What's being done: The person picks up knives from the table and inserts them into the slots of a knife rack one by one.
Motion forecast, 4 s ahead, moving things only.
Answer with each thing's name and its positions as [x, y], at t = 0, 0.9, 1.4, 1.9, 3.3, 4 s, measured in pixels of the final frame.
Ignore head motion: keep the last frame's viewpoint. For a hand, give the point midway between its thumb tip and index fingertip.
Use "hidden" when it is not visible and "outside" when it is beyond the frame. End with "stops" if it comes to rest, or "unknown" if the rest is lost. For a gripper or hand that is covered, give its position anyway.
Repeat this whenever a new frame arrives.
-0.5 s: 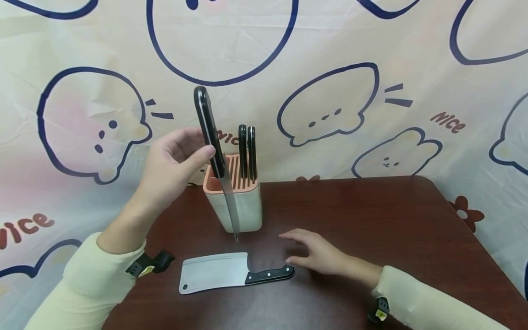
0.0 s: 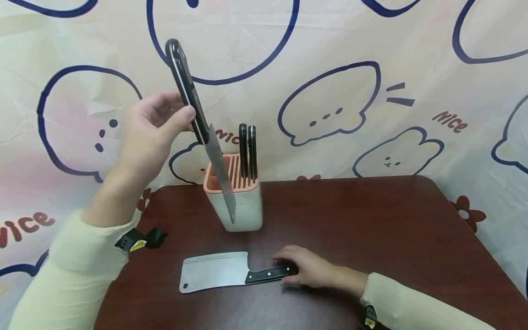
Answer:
black-handled chef's knife: [204, 136] [204, 112] [208, 112] [214, 117] [231, 150] [232, 155]
black-handled cleaver: [235, 271] [235, 271] [235, 271] [236, 272] [249, 261] [261, 257]
left hand: [190, 104] [192, 83] [197, 86] [204, 92] [224, 132] [227, 148]
right hand: [270, 271] [268, 276] [267, 278] [267, 277] [277, 256] [290, 243]

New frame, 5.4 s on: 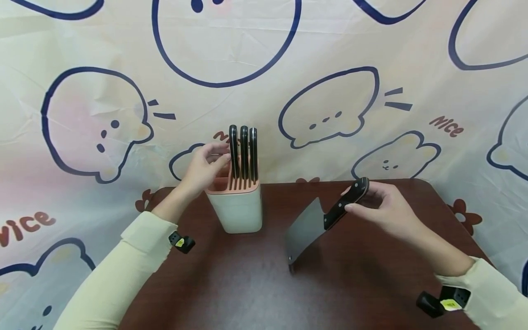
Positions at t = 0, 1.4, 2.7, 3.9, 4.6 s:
black-handled cleaver: [319, 223] [322, 199] [300, 200] [233, 174] [211, 142]
left hand: [224, 151] [256, 168] [300, 181] [226, 145] [200, 109]
right hand: [341, 202] [327, 173] [300, 167] [266, 176] [253, 177]

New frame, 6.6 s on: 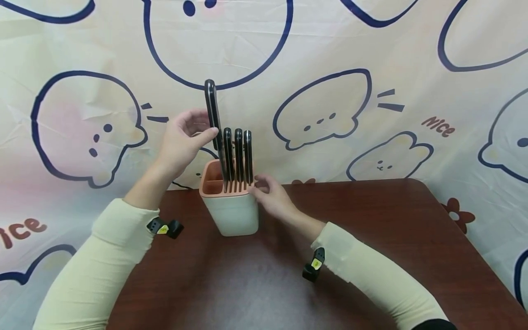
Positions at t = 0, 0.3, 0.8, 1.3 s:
black-handled cleaver: [219, 147] [221, 154] [223, 161] hidden
left hand: [210, 122] [212, 132] [215, 147] unknown

